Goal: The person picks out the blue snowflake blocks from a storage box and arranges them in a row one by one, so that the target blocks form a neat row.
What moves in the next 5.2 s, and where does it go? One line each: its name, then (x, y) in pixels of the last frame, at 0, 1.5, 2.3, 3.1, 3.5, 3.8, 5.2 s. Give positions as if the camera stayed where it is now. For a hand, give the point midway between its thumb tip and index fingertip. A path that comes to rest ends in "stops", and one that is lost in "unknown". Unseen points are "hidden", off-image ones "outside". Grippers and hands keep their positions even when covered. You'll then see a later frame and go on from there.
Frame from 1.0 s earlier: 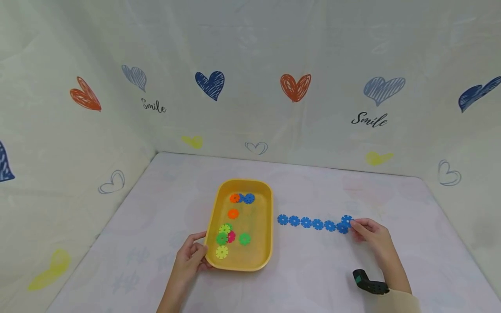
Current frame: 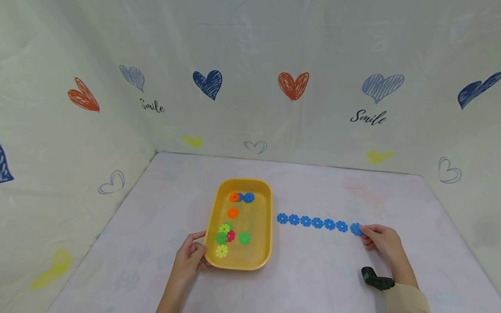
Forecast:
blue snowflake block: (249, 197) (249, 197) (249, 197) (249, 197) (249, 197) (249, 197) (238, 206)
right hand: (361, 232) (361, 230) (362, 227) (300, 197) (266, 192) (250, 193) (236, 209)

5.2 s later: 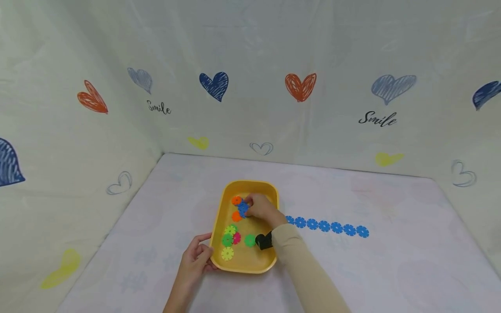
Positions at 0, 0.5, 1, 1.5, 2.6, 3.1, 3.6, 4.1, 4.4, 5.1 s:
blue snowflake block: (243, 208) (241, 215) (239, 214) (239, 204) (280, 202) (301, 211) (323, 216) (343, 222) (353, 225) (368, 231)
right hand: (241, 211) (240, 216) (240, 215) (238, 204) (283, 202) (305, 212) (328, 216) (349, 222) (359, 226) (376, 234)

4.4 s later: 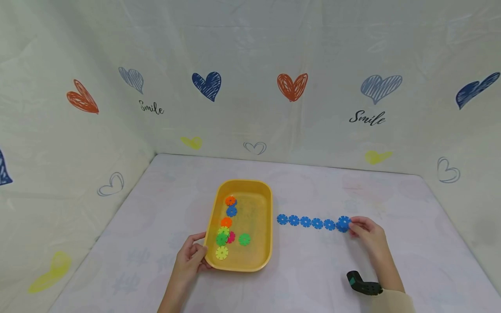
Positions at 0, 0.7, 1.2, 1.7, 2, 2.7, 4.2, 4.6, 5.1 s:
blue snowflake block: (344, 222) (359, 227) (372, 231) (369, 231) stops
right hand: (351, 222) (367, 230) (380, 233) (375, 232) (373, 232) (373, 232) (296, 196) (264, 194) (240, 200)

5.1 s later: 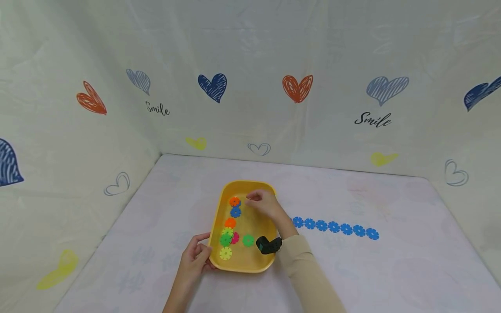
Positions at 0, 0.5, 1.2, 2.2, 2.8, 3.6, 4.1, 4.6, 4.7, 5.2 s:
blue snowflake block: (236, 212) (236, 212) (236, 212) (235, 213) (235, 214) (236, 214) (238, 214) (244, 210) (244, 209) (271, 207)
right hand: (244, 201) (235, 209) (233, 213) (232, 214) (232, 215) (231, 216) (235, 217) (241, 209) (241, 207) (272, 207)

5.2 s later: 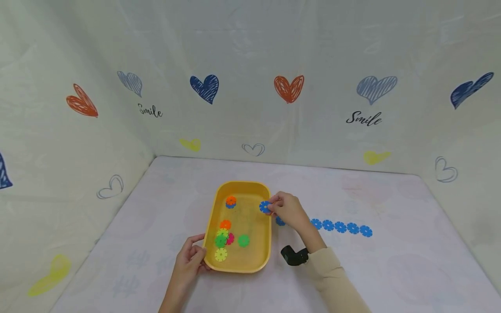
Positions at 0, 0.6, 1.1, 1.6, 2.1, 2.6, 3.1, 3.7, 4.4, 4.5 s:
blue snowflake block: (265, 207) (300, 210) (330, 215) (356, 224) (377, 231) (387, 236) (389, 236) (386, 235) (379, 231) (378, 231)
right hand: (266, 207) (303, 211) (335, 217) (364, 226) (384, 234) (395, 240) (397, 240) (395, 239) (388, 241) (387, 241)

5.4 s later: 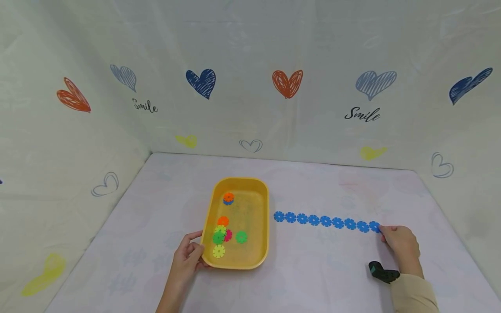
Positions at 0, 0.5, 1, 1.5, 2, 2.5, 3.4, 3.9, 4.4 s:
right hand: (385, 235) (382, 217) (340, 202) (291, 194) (253, 197) (237, 200) (229, 206) (227, 205) (224, 206)

